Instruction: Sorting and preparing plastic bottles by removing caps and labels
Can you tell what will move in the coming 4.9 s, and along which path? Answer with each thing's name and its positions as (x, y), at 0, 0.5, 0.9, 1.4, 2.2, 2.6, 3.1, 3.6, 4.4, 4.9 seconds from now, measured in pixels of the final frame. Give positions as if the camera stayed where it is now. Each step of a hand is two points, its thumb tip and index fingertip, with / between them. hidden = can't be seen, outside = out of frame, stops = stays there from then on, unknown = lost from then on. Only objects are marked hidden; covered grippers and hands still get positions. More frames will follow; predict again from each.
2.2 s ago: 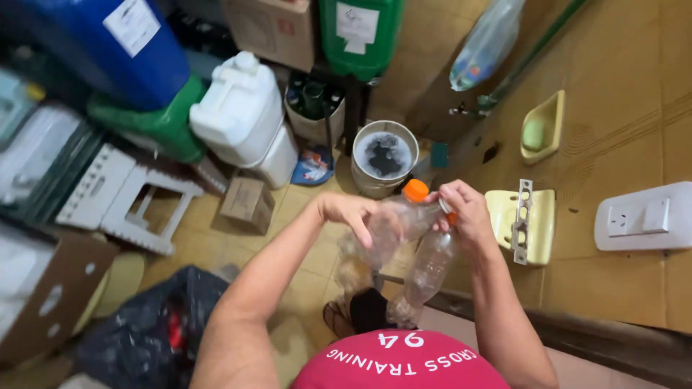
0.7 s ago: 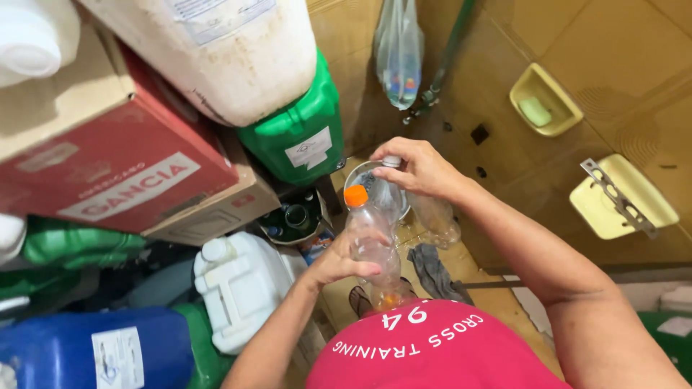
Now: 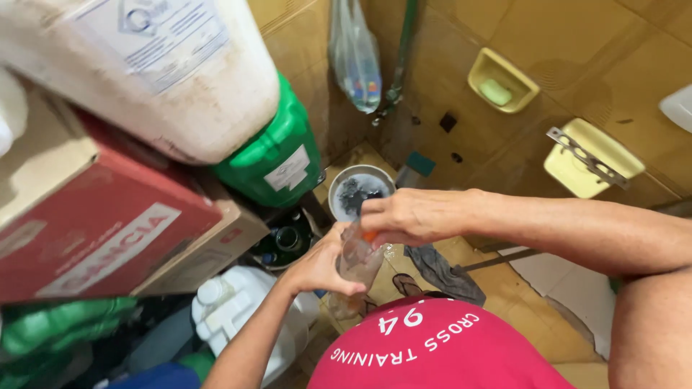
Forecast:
clear plastic bottle with orange neck ring: (357, 265) (385, 280) (390, 242) (412, 243) (364, 200) (360, 227) (358, 216) (358, 219) (354, 199) (360, 201)
clear plastic bottle with white neck ring: hidden hidden hidden hidden (403, 220) (396, 256) (406, 265) (419, 277) (416, 264) (430, 252)
clear plastic bottle with orange neck ring: hidden hidden (421, 197) (530, 258) (449, 272) (445, 277) (430, 271) (450, 291) (452, 279) (465, 272)
orange bottle cap: (369, 233) (401, 276) (412, 223) (443, 226) hidden hidden hidden hidden hidden hidden
white bottle cap: hidden hidden hidden hidden hidden hidden hidden (422, 270) (428, 256) (451, 243)
left hand: (363, 295)/(369, 254) (385, 304)/(387, 259) (387, 262)/(376, 233) (410, 262)/(405, 233) (374, 205)/(359, 192) (375, 232)/(354, 218) (370, 219)/(352, 211) (361, 219)/(348, 214) (361, 199)/(350, 192) (353, 186)/(362, 197)
right hand: (372, 247)/(365, 239) (383, 256)/(384, 261) (397, 225)/(414, 223) (438, 232)/(445, 230) (417, 233)/(417, 236) (396, 263)/(409, 256) (383, 268)/(394, 254) (410, 283)/(424, 270) (408, 268)/(429, 265) (421, 257)/(446, 254)

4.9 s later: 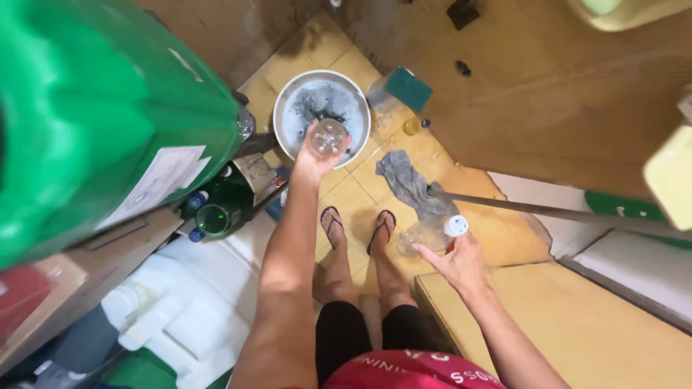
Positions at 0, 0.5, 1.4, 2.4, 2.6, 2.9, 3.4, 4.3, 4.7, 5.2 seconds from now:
clear plastic bottle with orange neck ring: (328, 138) (288, 129) (245, 137) (306, 159) (313, 157) (332, 158) (344, 129) (445, 166) (492, 192) (498, 209)
clear plastic bottle with white neck ring: (426, 237) (440, 246) (446, 247) (446, 247) (447, 248) (450, 252) (426, 192) (465, 174) (520, 200) (477, 158)
clear plastic bottle with orange neck ring: (468, 261) (507, 288) (515, 289) (516, 290) (519, 294) (523, 297) (501, 232) (682, 280) outside (588, 310)
orange bottle cap: hidden hidden hidden hidden hidden hidden hidden (671, 189) (683, 200) (683, 200)
white bottle cap: (456, 226) (475, 234) (478, 231) (474, 232) (475, 235) (480, 237) (448, 144) (476, 175) (533, 197) (567, 212)
left hand: (315, 118)/(330, 130) (278, 119)/(318, 124) (237, 110)/(313, 123) (276, 103)/(338, 107) (289, 109)/(340, 105) (333, 130)/(323, 101) (362, 152)/(339, 97) (471, 198)/(486, 168) (530, 217)/(544, 187) (525, 219)/(554, 195)
right hand: (414, 246)/(447, 237) (429, 263)/(462, 227) (430, 262)/(469, 234) (429, 265)/(468, 236) (431, 266)/(470, 240) (435, 267)/(475, 239) (407, 195)/(439, 165) (645, 203)/(687, 165) (646, 205)/outside (546, 219)/(566, 197)

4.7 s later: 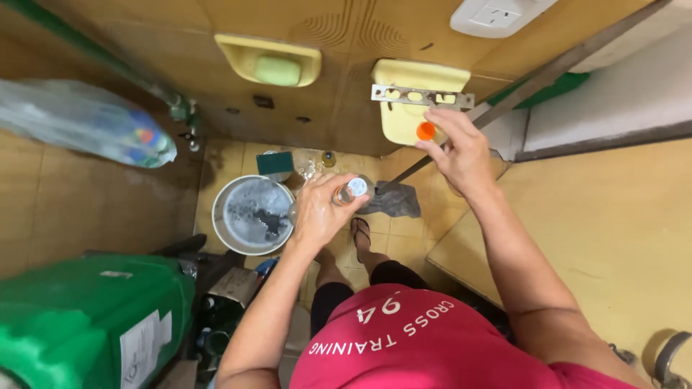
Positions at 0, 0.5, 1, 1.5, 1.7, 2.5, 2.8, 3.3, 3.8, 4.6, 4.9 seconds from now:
clear plastic bottle with orange neck ring: (333, 203) (346, 208) (348, 241) (322, 264) (329, 277) (347, 259) (359, 250) (345, 248) (342, 237) (331, 252) (343, 257)
clear plastic bottle with white neck ring: (351, 194) (308, 193) (319, 199) (323, 207) (341, 215) (347, 198) (348, 187) (345, 188) (348, 183) (299, 229) (305, 237)
clear plastic bottle with orange neck ring: (487, 168) (435, 225) (440, 207) (445, 188) (448, 184) (501, 220) (514, 215) (503, 206) (515, 134) (364, 291) (367, 310)
white bottle cap: (357, 187) (378, 181) (375, 184) (375, 206) (385, 224) (414, 208) (418, 204) (416, 197) (416, 103) stops
orange bottle cap: hidden hidden hidden hidden hidden hidden hidden hidden hidden (408, 241) (414, 262)
left hand: (365, 199)/(357, 178) (368, 200)/(363, 179) (385, 223)/(370, 211) (370, 244)/(357, 235) (371, 268)/(365, 261) (399, 251)/(390, 237) (399, 244)/(393, 234) (393, 239)/(386, 227) (382, 223)/(382, 216) (358, 233)/(350, 223) (369, 244)/(364, 233)
right hand: (417, 143)/(425, 117) (370, 195)/(372, 174) (367, 187)/(376, 181) (373, 220)/(387, 208) (384, 243)/(394, 230) (421, 220)/(421, 219) (420, 212)/(428, 187) (413, 211)/(414, 190) (414, 114)/(415, 97) (412, 246)/(411, 235) (409, 281)/(412, 260)

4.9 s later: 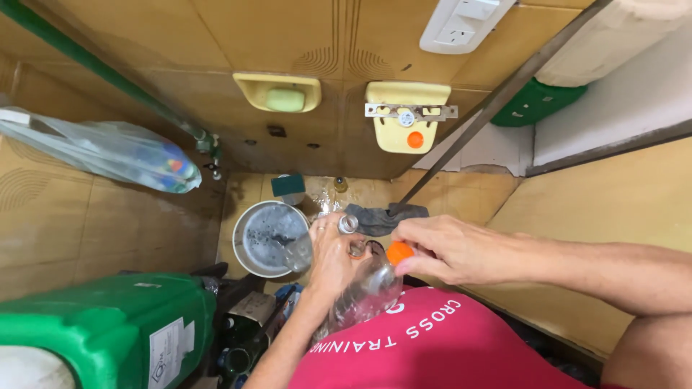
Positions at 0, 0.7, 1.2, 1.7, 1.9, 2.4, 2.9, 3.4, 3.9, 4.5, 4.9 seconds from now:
clear plastic bottle with orange neck ring: (346, 265) (345, 265) (344, 266) (346, 263) (346, 263) (351, 266) (332, 262) (262, 231) (265, 224) (249, 210) (258, 218)
clear plastic bottle with white neck ring: (310, 247) (328, 239) (313, 237) (311, 234) (312, 238) (314, 246) (295, 251) (237, 227) (236, 244) (221, 224) (226, 235)
clear plastic bottle with orange neck ring: (359, 298) (359, 315) (354, 311) (364, 304) (364, 297) (380, 291) (368, 295) (267, 206) (268, 201) (250, 187) (266, 190)
orange bottle cap: (400, 253) (397, 280) (401, 275) (406, 269) (422, 156) (411, 103) (403, 104) stops
left hand: (370, 252)/(365, 242) (391, 274)/(385, 252) (370, 258)/(368, 242) (370, 253)/(368, 238) (371, 253)/(369, 239) (372, 251)/(366, 237) (349, 237)/(339, 228) (264, 205)/(251, 195) (255, 203)/(247, 210) (229, 185)/(227, 195) (246, 193)/(239, 199)
right hand: (395, 269)/(400, 252) (414, 300)/(415, 301) (428, 309)/(403, 301) (403, 284)/(403, 272) (414, 166)/(412, 152) (410, 109)/(410, 93) (386, 262)/(368, 237) (258, 205)/(249, 196) (257, 199)/(251, 193) (237, 179)/(237, 172) (245, 196)/(242, 189)

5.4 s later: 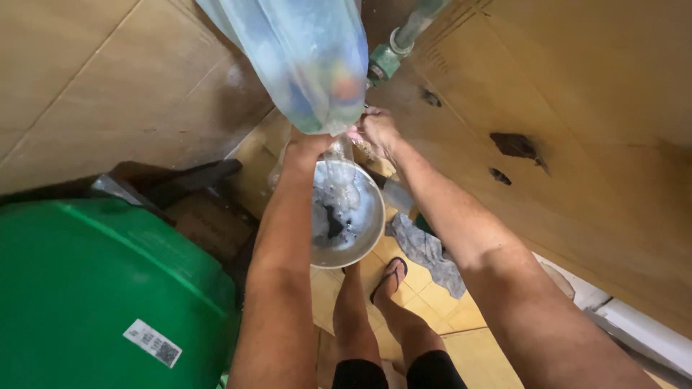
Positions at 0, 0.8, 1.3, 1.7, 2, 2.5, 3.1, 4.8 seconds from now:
clear plastic bottle with orange neck ring: (342, 178) (345, 164) (345, 159) (343, 160) (346, 163) (343, 176) (365, 280) hidden
clear plastic bottle with white neck ring: (283, 168) (287, 152) (285, 147) (284, 147) (284, 151) (285, 149) (320, 322) hidden
clear plastic bottle with orange neck ring: (373, 151) (366, 135) (367, 138) (367, 139) (367, 141) (368, 140) (434, 181) hidden
left hand: (356, 135)/(335, 101) (334, 188)/(311, 156) (315, 234)/(293, 206) (322, 241)/(300, 218) (370, 169)/(343, 156) (367, 144)/(343, 142) (365, 272)/(320, 263) unknown
right hand: (356, 116)/(351, 114) (367, 109)/(370, 102) (372, 94)/(366, 89) (369, 108)/(372, 96) (373, 127)/(386, 117) (353, 139)/(356, 115) (433, 199)/(452, 149) unknown

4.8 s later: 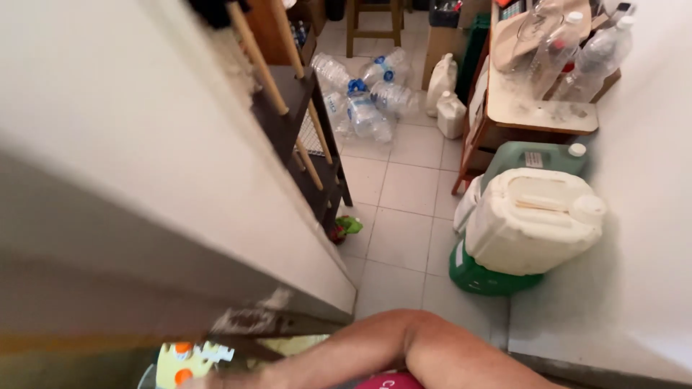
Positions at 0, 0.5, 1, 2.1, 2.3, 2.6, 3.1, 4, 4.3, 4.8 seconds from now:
clear plastic bottle with orange neck ring: hidden hidden outside (92, 384) (88, 370) (83, 358) (77, 349) outside outside (102, 380)

